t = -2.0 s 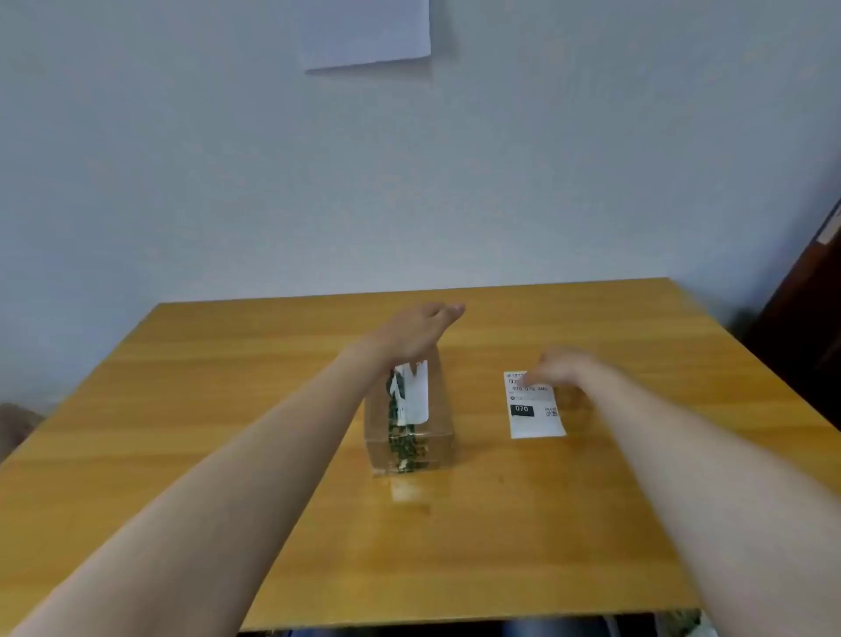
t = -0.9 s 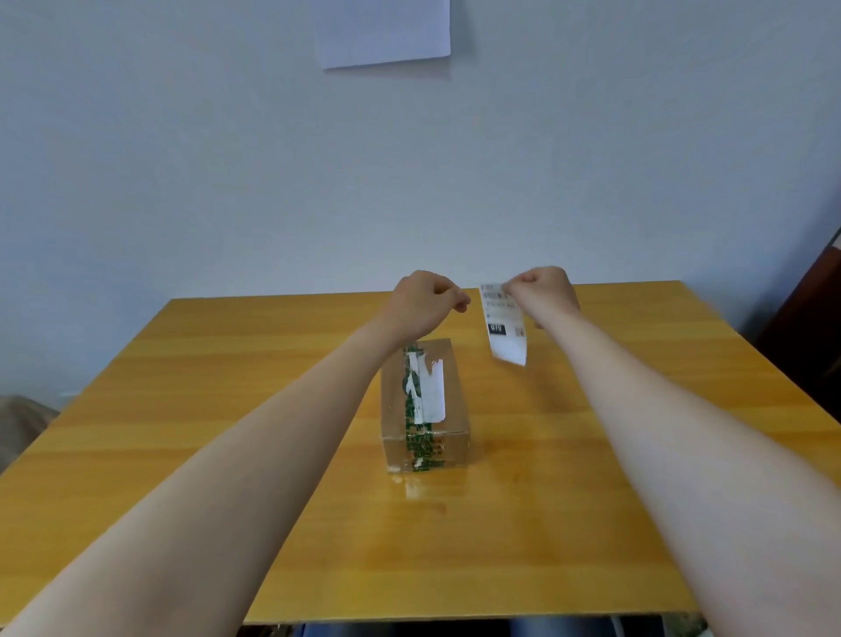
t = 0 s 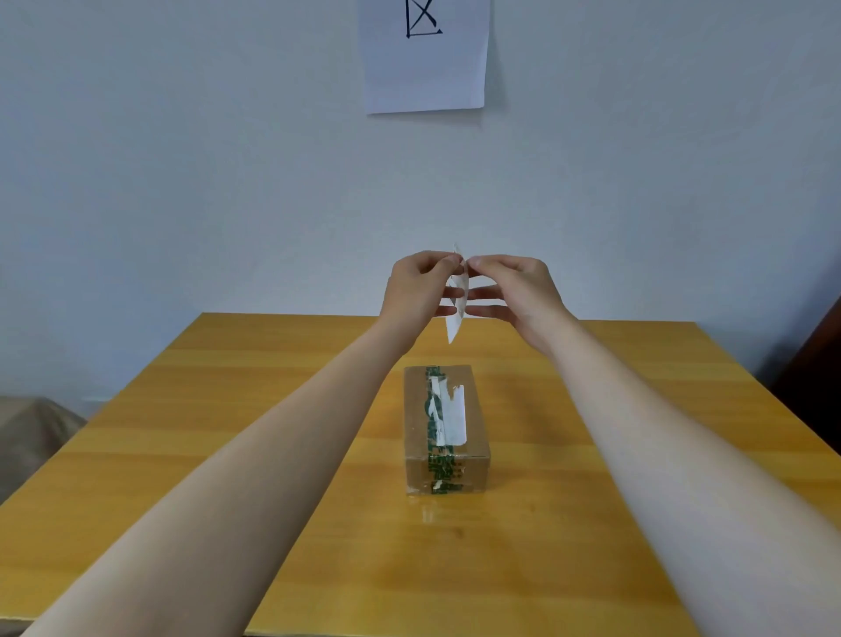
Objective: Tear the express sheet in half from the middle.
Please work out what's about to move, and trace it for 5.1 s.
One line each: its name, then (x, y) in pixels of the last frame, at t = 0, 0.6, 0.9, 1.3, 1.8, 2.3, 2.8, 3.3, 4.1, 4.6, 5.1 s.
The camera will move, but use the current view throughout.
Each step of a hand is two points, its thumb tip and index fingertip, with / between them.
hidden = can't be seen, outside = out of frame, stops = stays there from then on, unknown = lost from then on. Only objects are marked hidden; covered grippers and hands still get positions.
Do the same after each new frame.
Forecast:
white printed express label: (457, 296) (462, 298) (460, 298) (456, 300) (456, 304) (458, 305) (465, 298) (462, 284) (453, 282) (447, 278) (442, 275)
translucent white backing sheet: hidden hidden hidden hidden hidden hidden (476, 278) (481, 278) (485, 275) (489, 269) (500, 269)
left hand: (451, 261)/(463, 265) (458, 266)/(466, 271) (455, 267)/(465, 273) (452, 269)/(462, 275) (460, 270)/(463, 278) (454, 274)/(464, 278) (444, 273)/(452, 278) (437, 274)/(442, 279) (424, 283)/(434, 287) (414, 285)/(424, 287) (406, 291)/(408, 288)
right hand: (473, 262)/(464, 268) (474, 271)/(467, 274) (472, 272)/(467, 275) (471, 272)/(463, 277) (473, 275)/(465, 280) (473, 275)/(465, 280) (487, 274)/(478, 280) (498, 275)/(488, 280) (511, 272)/(501, 276) (519, 276)/(512, 281) (533, 274)/(529, 279)

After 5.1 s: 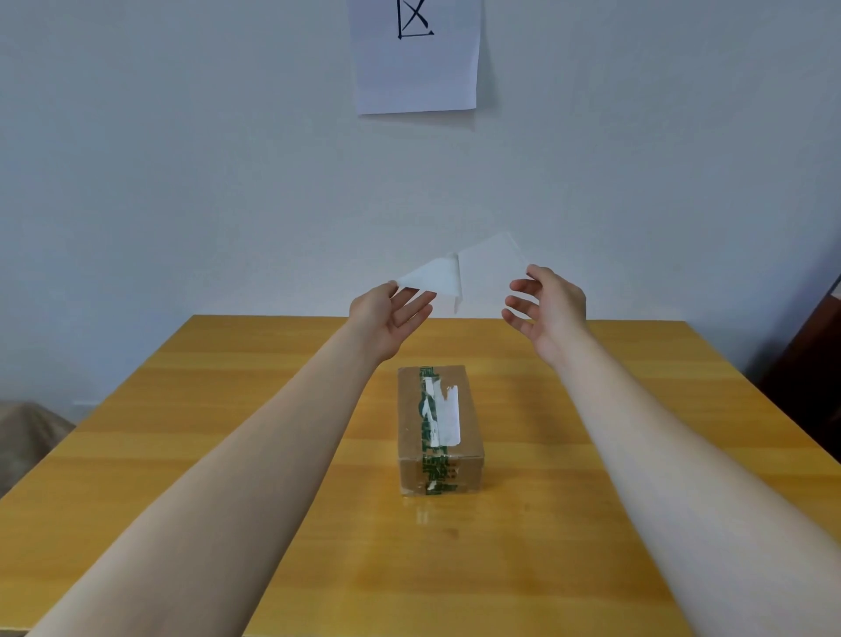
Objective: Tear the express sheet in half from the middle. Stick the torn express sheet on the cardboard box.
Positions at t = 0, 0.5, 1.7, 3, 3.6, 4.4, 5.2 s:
white printed express label: (435, 276) (441, 278) (433, 285) (451, 336) (448, 365) (437, 395) (434, 398)
translucent white backing sheet: (491, 269) (510, 278) (461, 370) stops
left hand: (399, 292)/(402, 289) (396, 297)/(397, 290) (403, 280)/(408, 277) (426, 338)/(424, 330) (427, 392)/(426, 379) (433, 427)/(434, 415) (429, 427)/(432, 414)
right hand: (526, 274)/(521, 279) (545, 285)/(541, 285) (554, 318)/(553, 313) (466, 316)/(462, 323) (465, 348)/(462, 357) (440, 367)/(443, 369) (437, 374)/(442, 373)

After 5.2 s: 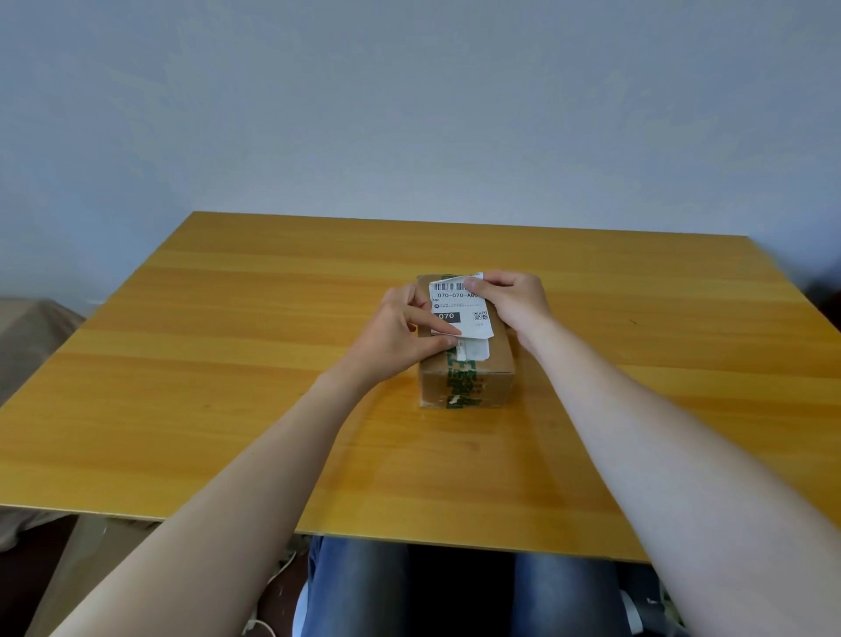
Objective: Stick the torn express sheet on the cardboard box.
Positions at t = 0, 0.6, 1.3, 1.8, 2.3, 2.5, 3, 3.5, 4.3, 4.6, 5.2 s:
left hand: (454, 340)/(458, 325) (455, 342)/(458, 330) (452, 344)/(457, 329) (451, 346)/(457, 330) (452, 346)/(455, 337) (451, 334)/(455, 340) (448, 313)/(406, 278) (453, 311)/(410, 280) (446, 287)/(413, 286) (448, 282)/(417, 289) (443, 274)/(416, 286)
right hand: (464, 282)/(469, 282) (464, 284)/(470, 284) (456, 284)/(464, 282) (458, 284)/(466, 283) (459, 288)/(466, 287) (456, 288)/(473, 278) (455, 303)/(473, 278) (455, 316)/(473, 282) (453, 291)/(473, 285) (453, 285)/(475, 288) (452, 274)/(474, 290)

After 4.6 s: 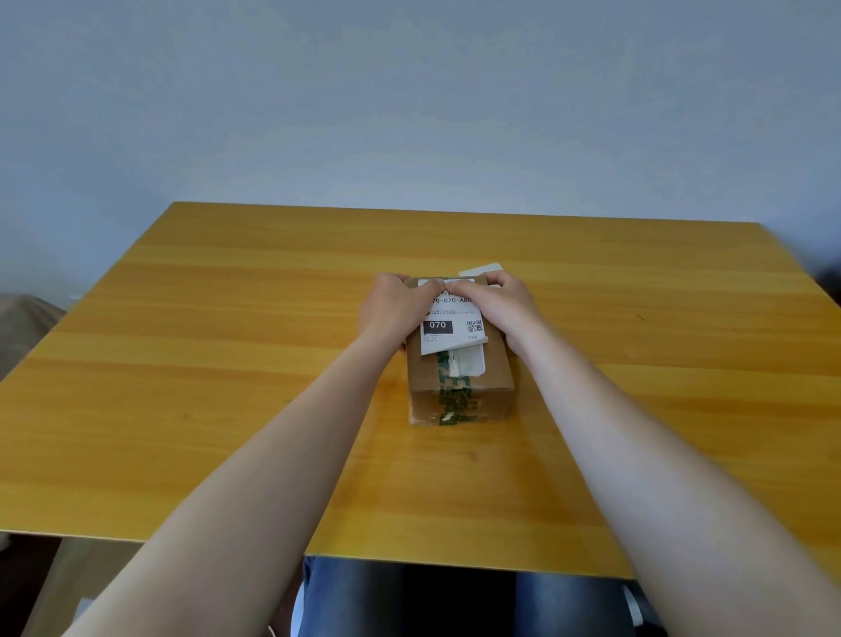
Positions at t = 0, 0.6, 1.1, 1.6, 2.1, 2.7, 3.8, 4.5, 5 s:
white printed express label: (452, 315) (452, 315) (451, 308) (450, 308) (450, 310) (444, 288) (445, 275) (445, 274) (448, 282)
cardboard box with green tape: (459, 351) (459, 351) (460, 345) (460, 344) (461, 344) (452, 316) (455, 297) (455, 294) (457, 303)
left hand: (443, 279)/(411, 286) (438, 270)/(410, 283) (454, 302)/(405, 271) (451, 300)/(412, 282) (449, 283)/(412, 282) (441, 256)/(423, 255) (440, 234)/(433, 242) (449, 269)/(435, 250) (453, 258)/(431, 257)
right hand: (449, 282)/(472, 284) (447, 270)/(472, 286) (448, 311)/(463, 276) (447, 309)/(470, 276) (446, 292)/(470, 276) (440, 262)/(464, 253) (447, 235)/(457, 241) (443, 273)/(447, 238) (442, 267)/(457, 250)

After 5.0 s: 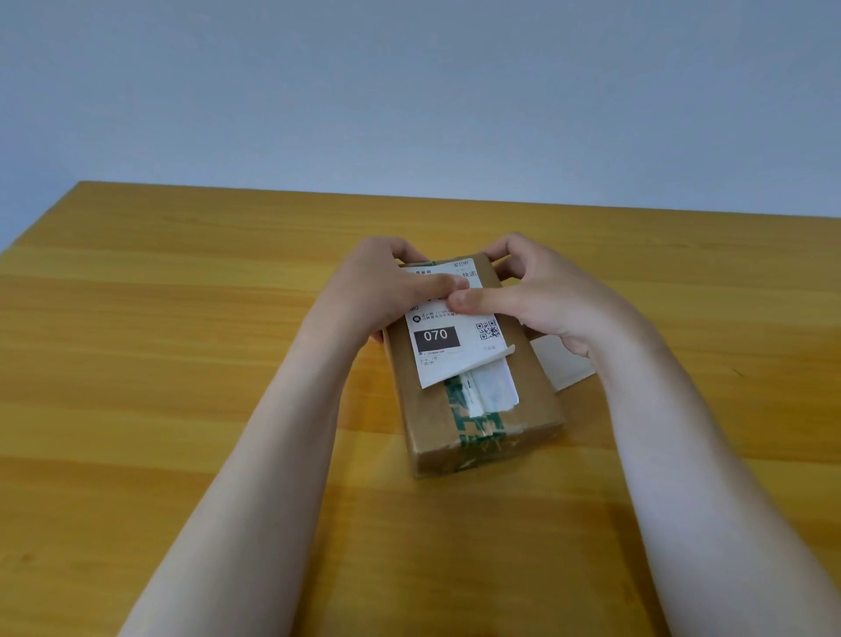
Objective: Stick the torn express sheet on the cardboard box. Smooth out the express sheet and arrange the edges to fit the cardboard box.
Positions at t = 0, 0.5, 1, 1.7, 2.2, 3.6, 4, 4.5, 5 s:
white printed express label: (453, 320) (457, 334) (451, 334) (458, 302) (459, 312) (460, 329) (453, 300) (466, 305) (464, 315)
cardboard box with green tape: (469, 366) (472, 377) (468, 374) (480, 347) (480, 354) (476, 372) (470, 336) (474, 336) (480, 343)
left hand: (463, 284)/(429, 279) (470, 268)/(432, 287) (462, 253)/(426, 285) (463, 298)/(426, 258) (462, 284)/(424, 272) (477, 297)/(451, 281) (444, 257)/(396, 266) (465, 288)/(421, 230) (460, 274)/(413, 260)
right hand: (445, 303)/(468, 269) (454, 293)/(484, 285) (471, 267)/(473, 273) (452, 308)/(458, 257) (450, 307)/(490, 288) (476, 254)/(502, 288) (460, 260)/(478, 257) (460, 295)/(488, 255) (459, 287)/(494, 278)

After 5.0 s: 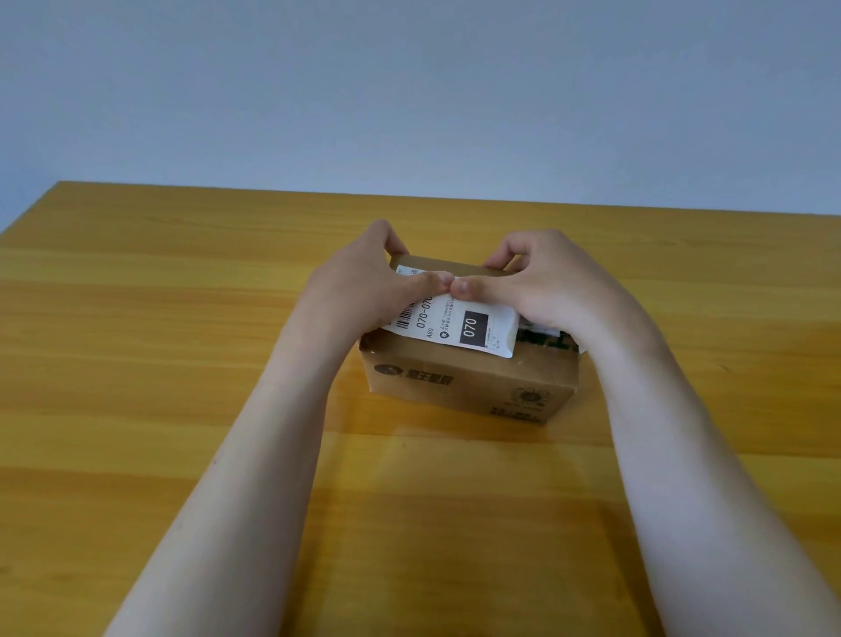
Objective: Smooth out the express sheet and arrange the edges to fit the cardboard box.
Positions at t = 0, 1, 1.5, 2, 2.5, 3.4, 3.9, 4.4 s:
white printed express label: (453, 314) (454, 326) (452, 306) (455, 308) (453, 317) (470, 323) stops
cardboard box with green tape: (469, 343) (471, 347) (460, 333) (454, 333) (451, 340) (471, 336) stops
left hand: (448, 273)/(401, 259) (468, 285)/(447, 264) (446, 283)/(419, 281) (457, 283)/(427, 291) (452, 270)/(409, 296) (474, 315)/(449, 296) (456, 286)/(412, 261) (444, 268)/(417, 250)
right hand: (447, 286)/(483, 277) (445, 299)/(491, 236) (446, 309)/(490, 233) (443, 302)/(484, 219) (441, 286)/(475, 221) (465, 327)/(474, 228) (451, 301)/(471, 231) (443, 277)/(479, 233)

